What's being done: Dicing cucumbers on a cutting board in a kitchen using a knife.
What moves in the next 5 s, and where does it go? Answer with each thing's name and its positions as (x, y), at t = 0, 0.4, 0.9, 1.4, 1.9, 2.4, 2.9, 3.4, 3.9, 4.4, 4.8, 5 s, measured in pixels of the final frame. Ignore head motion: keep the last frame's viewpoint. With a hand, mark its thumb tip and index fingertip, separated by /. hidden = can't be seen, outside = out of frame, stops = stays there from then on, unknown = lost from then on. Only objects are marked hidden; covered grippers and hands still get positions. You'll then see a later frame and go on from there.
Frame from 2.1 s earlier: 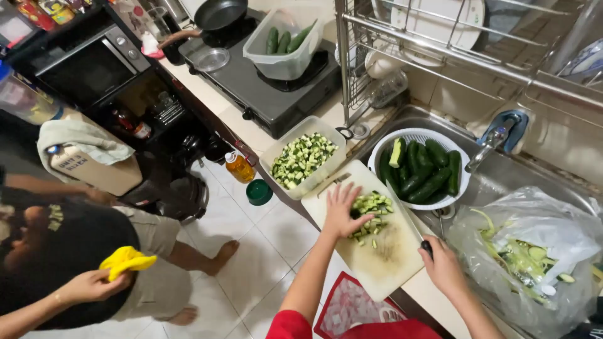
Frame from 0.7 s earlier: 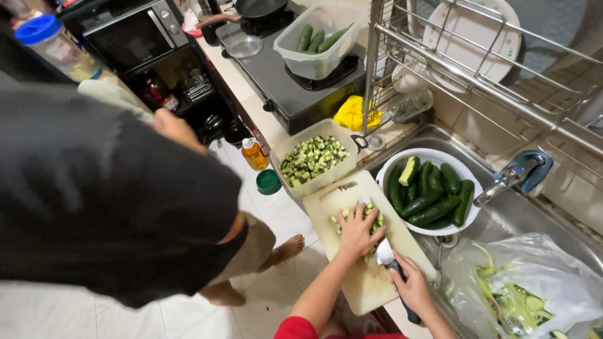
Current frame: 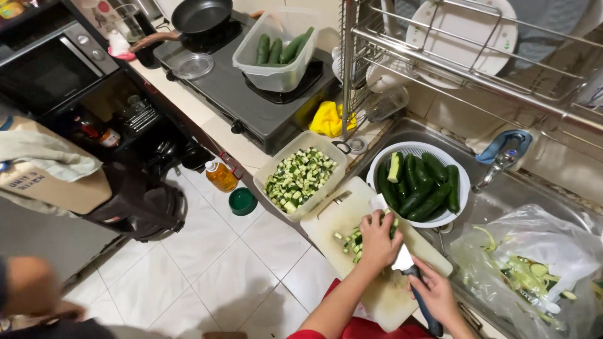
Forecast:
kitchen knife with dark handle: (403, 259) (388, 241) (327, 178) (345, 182) (413, 265) (396, 266) (385, 264) (387, 270) (371, 237) (355, 204) (401, 241) (414, 257)
handful of diced cucumber: (384, 226) (375, 203) (305, 168) hidden hidden hidden hidden hidden hidden hidden hidden hidden
handful of diced cucumber: (354, 245) (354, 245) (354, 245) (354, 245) (371, 251) (380, 242) (376, 239) (382, 245) (366, 211) (305, 168) hidden hidden
left hand: (399, 231)/(392, 216) (383, 209)/(378, 194) (306, 165)/(304, 157) (307, 166)/(307, 160) (379, 279)/(374, 220) (393, 252)/(385, 219) (384, 240)/(377, 232) (389, 244)/(383, 238) (370, 207)/(365, 202) (307, 158)/(303, 157) (317, 185)/(314, 176) (316, 162)/(308, 157)
right hand: (411, 279)/(412, 256) (395, 254)/(398, 233) (330, 191)/(333, 173) (349, 201)/(352, 181) (421, 304)/(430, 283) (408, 296)/(408, 278) (391, 288)/(391, 270) (389, 290)/(394, 270) (372, 254)/(378, 236) (364, 225)/(368, 207) (411, 265)/(415, 244) (423, 296)/(429, 266)

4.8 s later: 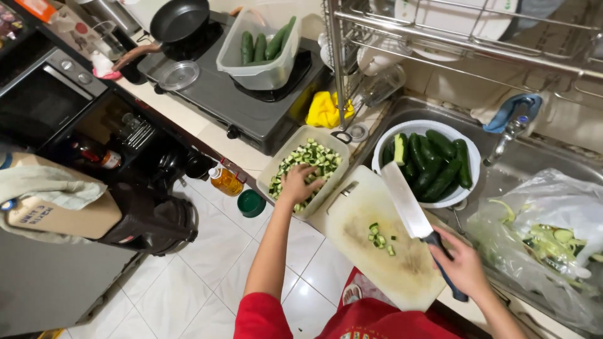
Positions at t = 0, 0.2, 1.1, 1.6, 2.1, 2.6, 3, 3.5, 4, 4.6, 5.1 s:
kitchen knife with dark handle: (417, 226) (432, 241) (417, 272) (353, 183) (357, 181) (481, 245) (512, 253) (519, 192) (529, 196) (565, 210) (566, 248)
small bunch of diced cucumber: (380, 238) (380, 238) (382, 240) (316, 165) hidden hidden hidden hidden hidden hidden hidden
left hand: (323, 180)/(318, 171) (318, 158)/(309, 154) (387, 252)/(381, 226) (321, 180)/(316, 160) (300, 183)/(300, 171) (426, 183)/(418, 167) (471, 125)/(462, 113) (567, 151)/(560, 128) (558, 125)/(557, 131) (457, 181)/(439, 165) (460, 160)/(429, 152)
right hand: (431, 250)/(432, 227) (447, 280)/(449, 248) (439, 305)/(434, 281) (378, 212)/(368, 187) (381, 210)/(374, 187) (489, 290)/(499, 272) (533, 312)/(533, 281) (507, 211)/(503, 187) (549, 199)/(533, 192) (585, 242)/(583, 215) (579, 291)/(574, 261)

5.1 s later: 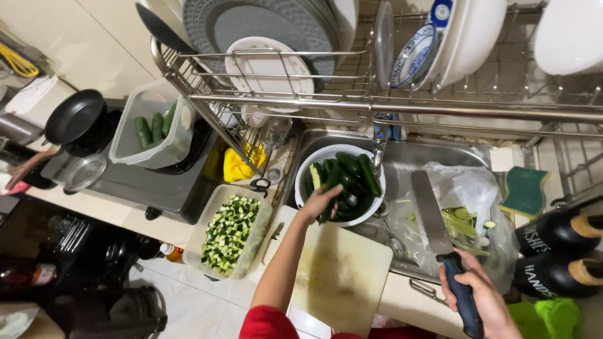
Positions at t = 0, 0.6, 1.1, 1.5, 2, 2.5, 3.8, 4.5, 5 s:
kitchen knife with dark handle: (440, 240) (472, 234) (486, 231) (486, 221) (487, 222) (442, 228) (304, 264) (307, 263) (317, 266)
whole dark green cucumber: (327, 204) (434, 214) (450, 220) (431, 199) (439, 209) (336, 230) (295, 267) (294, 265) (294, 261)
left hand: (341, 188)/(324, 183) (437, 228)/(429, 205) (446, 234)/(445, 219) (438, 202)/(422, 191) (447, 220)/(432, 210) (351, 238)/(338, 224) (298, 275)/(290, 253) (292, 265)/(288, 262) (292, 265)/(283, 264)
right hand: (457, 277)/(450, 250) (485, 286)/(492, 265) (495, 283)/(503, 266) (492, 269)/(499, 256) (490, 269)/(498, 259) (449, 276)/(459, 265) (341, 292)/(321, 271) (347, 291)/(324, 273) (351, 291)/(328, 272)

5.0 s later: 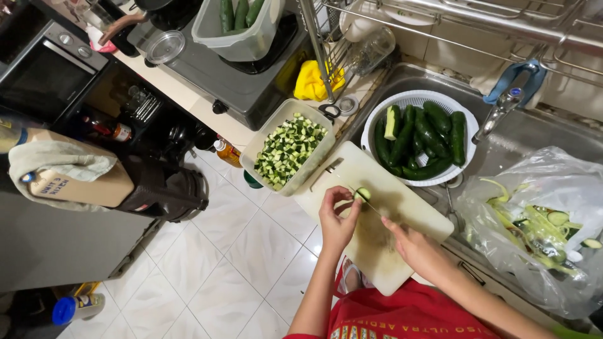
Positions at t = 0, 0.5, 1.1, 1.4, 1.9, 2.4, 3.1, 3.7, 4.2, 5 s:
kitchen knife with dark handle: (375, 209) (368, 214) (366, 218) (396, 239) (370, 208) (344, 207) (343, 209) (389, 256) (478, 285) (499, 286)
whole dark green cucumber: (361, 197) (356, 201) (352, 206) (342, 198) hidden hidden hidden hidden hidden hidden
cucumber quarter spear: hidden hidden hidden hidden (342, 206) (346, 211) (343, 204) (351, 203) (377, 204) (495, 211)
cucumber quarter spear: hidden hidden hidden hidden (338, 208) (345, 212) (342, 206) (345, 206) (356, 205) (356, 205)
left hand: (358, 199)/(348, 195) (361, 206)/(361, 198) (348, 210)/(343, 204) (334, 189)/(328, 178) (335, 202)/(314, 185) (343, 210)/(330, 194) (337, 211)/(327, 193) (344, 206)/(330, 193) (382, 207)/(389, 170) (507, 182)/(514, 164)
right hand: (403, 245)/(384, 219) (406, 252)/(381, 224) (395, 252)/(380, 230) (431, 274)/(413, 249) (388, 252)/(384, 223) (361, 246)/(357, 225) (362, 243)/(353, 221) (418, 299)/(410, 276) (463, 294)/(478, 264) (508, 313)/(550, 309)

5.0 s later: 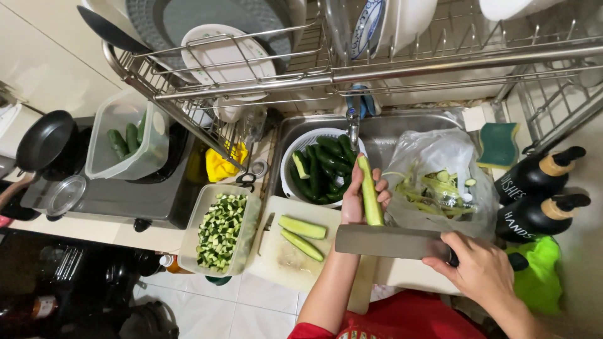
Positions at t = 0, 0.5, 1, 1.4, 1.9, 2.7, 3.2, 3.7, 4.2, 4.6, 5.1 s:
kitchen knife with dark handle: (411, 245) (408, 245) (407, 234) (405, 230) (409, 226) (414, 206) (425, 195) (450, 164) (409, 174) (406, 200) (378, 254)
cucumber quarter spear: (369, 192) (372, 196) (380, 198) (381, 196) (389, 200) (392, 206) (398, 204) (336, 205) (269, 240) (276, 255) (276, 255)
cucumber quarter spear: (302, 245) (302, 245) (302, 245) (302, 245) (302, 245) (302, 245) (302, 245) (302, 245) (302, 245) (293, 252) (337, 201)
pale strip of cucumber core: hidden hidden hidden hidden hidden (396, 205) (409, 196) hidden hidden hidden hidden
left hand: (362, 169)/(361, 155) (361, 170)/(361, 160) (368, 173)/(373, 161) (371, 173)/(389, 161) (375, 177)/(394, 159) (377, 181)/(388, 169) (393, 191)/(391, 194) (337, 206)/(338, 178) (299, 242)/(273, 230) (290, 259)/(278, 241) (324, 184)/(340, 175)
right hand: (426, 262)/(448, 241) (421, 261)/(442, 243) (420, 253)/(440, 233) (415, 249)/(437, 230) (421, 244)/(443, 227) (425, 225)/(447, 215) (433, 211)/(457, 207) (458, 203)/(471, 192) (425, 215)/(436, 198) (422, 230)/(425, 213) (394, 273)/(410, 246)

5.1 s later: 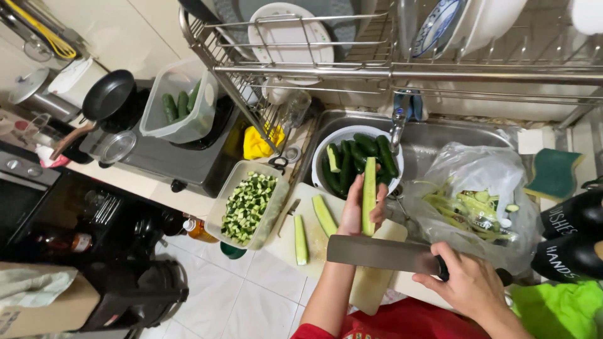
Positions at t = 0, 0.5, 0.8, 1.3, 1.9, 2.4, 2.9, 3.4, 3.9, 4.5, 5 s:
kitchen knife with dark handle: (402, 256) (414, 249) (417, 244) (428, 230) (433, 217) (437, 202) (452, 192) (486, 188) (432, 201) (329, 215) (320, 212)
cucumber quarter spear: (369, 196) (388, 188) (391, 190) (401, 195) (407, 197) (413, 193) (422, 203) (327, 207) (304, 214) (305, 221) (305, 221)
pale strip of cucumber core: hidden hidden hidden hidden hidden (418, 189) (431, 188) hidden hidden hidden hidden
left hand: (362, 176)/(380, 169) (380, 167)/(398, 154) (383, 170)/(403, 153) (397, 178)/(414, 165) (398, 180)/(411, 168) (407, 180)/(409, 165) (416, 185)/(418, 179) (320, 205)/(316, 193) (321, 212)/(304, 197) (330, 220)/(313, 206) (326, 223)/(311, 210)
right hand: (416, 278)/(437, 255) (431, 269)/(457, 251) (433, 265)/(459, 246) (441, 252)/(470, 236) (445, 239)/(473, 228) (450, 223)/(474, 217) (460, 210)/(482, 211) (496, 220)/(522, 217) (437, 231)/(448, 217) (343, 239)/(333, 217) (336, 236)/(329, 219)

